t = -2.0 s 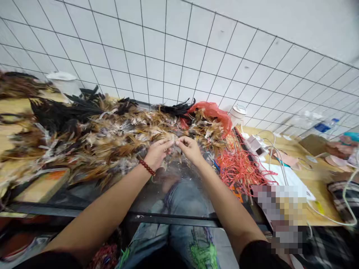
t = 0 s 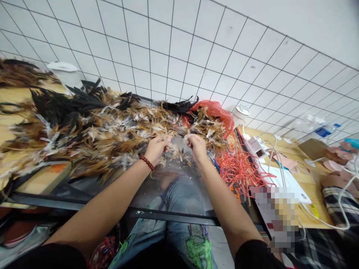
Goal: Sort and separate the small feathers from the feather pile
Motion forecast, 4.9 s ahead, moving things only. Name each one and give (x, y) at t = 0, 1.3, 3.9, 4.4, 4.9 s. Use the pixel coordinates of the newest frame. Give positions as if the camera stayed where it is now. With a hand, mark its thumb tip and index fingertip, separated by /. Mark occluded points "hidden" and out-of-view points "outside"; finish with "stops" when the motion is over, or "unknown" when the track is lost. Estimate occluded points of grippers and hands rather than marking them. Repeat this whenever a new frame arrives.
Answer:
small brown and white feather: hidden hidden hidden (169, 154) (179, 144)
left hand: (175, 140)/(173, 139) (169, 135)/(169, 137) unknown
right hand: (189, 137)/(184, 138) (183, 141)/(181, 138) (162, 171)/(156, 165) (174, 154)/(171, 153) (187, 144)/(185, 142)

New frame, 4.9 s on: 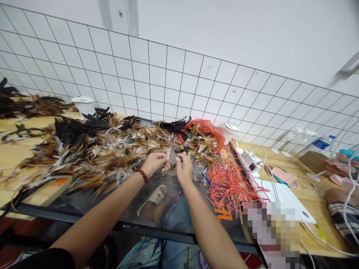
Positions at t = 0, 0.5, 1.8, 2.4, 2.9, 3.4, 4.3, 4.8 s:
small brown and white feather: (171, 158) (171, 157) (173, 157) (174, 159) (175, 159) (161, 157) (174, 154) (174, 156)
left hand: (173, 158)/(170, 161) (169, 156)/(168, 159) (171, 157)/(168, 161) (174, 162)/(171, 167) (176, 166)/(173, 172) (162, 150)/(161, 154) (173, 160)/(172, 165) (175, 163)/(174, 166)
right hand: (178, 158)/(177, 156) (178, 159)/(174, 157) (181, 160)/(179, 156) (175, 159)/(172, 161) (173, 160)/(173, 164) (171, 169)/(165, 167) (180, 155)/(183, 155) (175, 156)/(179, 156)

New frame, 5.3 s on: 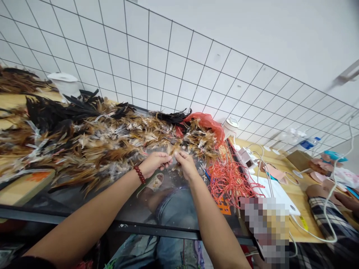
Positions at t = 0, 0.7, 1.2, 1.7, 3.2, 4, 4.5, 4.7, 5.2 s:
small brown and white feather: (174, 152) (173, 154) (173, 153) (172, 151) (173, 154) (174, 152) (168, 160) (170, 159) (172, 155)
left hand: (175, 159)/(171, 163) (174, 156)/(171, 160) (172, 152)/(173, 152) (171, 149)/(170, 153) (174, 155)/(173, 158) (171, 151)/(170, 155) (172, 152)/(172, 154) (174, 154)/(175, 158) (174, 156)/(171, 161)

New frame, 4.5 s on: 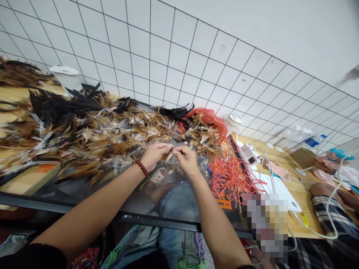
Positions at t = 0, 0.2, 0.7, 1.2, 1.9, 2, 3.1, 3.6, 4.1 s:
small brown and white feather: (170, 155) (171, 154) (174, 150) (173, 151) (174, 148) (175, 149) (174, 152) stops
left hand: (174, 146)/(174, 148) (176, 148)/(176, 152) (176, 150)/(173, 156) (175, 153)/(170, 159) (173, 147)/(175, 147) (176, 149)/(178, 150) (175, 147)/(174, 150) (178, 150)/(176, 156) (178, 152)/(174, 157)
right hand: (175, 151)/(173, 153) (177, 150)/(174, 151) (178, 149)/(176, 145) (174, 152)/(171, 147) (177, 149)/(175, 151) (178, 148)/(175, 151) (177, 147)/(177, 149) stops

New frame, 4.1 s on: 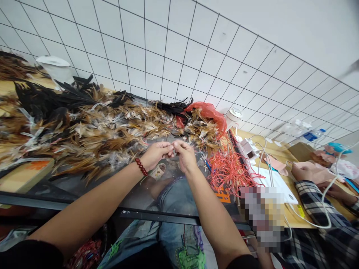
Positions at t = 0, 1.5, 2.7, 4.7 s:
blue-handled thread snips: (208, 165) hidden (178, 148) hidden
small brown and white feather: (173, 148) (169, 142) stops
left hand: (176, 147)/(173, 152) (172, 142)/(171, 145) stops
right hand: (175, 143)/(173, 144) (192, 159)/(195, 160) (180, 152)/(178, 147) unknown

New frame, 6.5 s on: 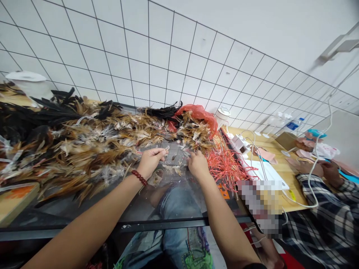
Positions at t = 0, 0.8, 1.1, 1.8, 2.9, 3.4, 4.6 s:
small brown and white feather: (167, 150) (173, 157) (173, 153) (184, 147) hidden hidden hidden
small whitish feather: hidden hidden hidden hidden (168, 166) (171, 152) (175, 160)
left hand: (167, 151)/(168, 154) (168, 158)/(172, 161) (169, 157)/(172, 160) (164, 148)/(165, 151) (164, 149)/(165, 153) (173, 153)/(173, 156) (176, 155)/(176, 157)
right hand: (190, 158)/(189, 154) (183, 156)/(181, 154) (178, 157)/(175, 149) (193, 149)/(190, 151) (170, 168)/(171, 167) (174, 154)/(172, 157) (177, 156)/(176, 158)

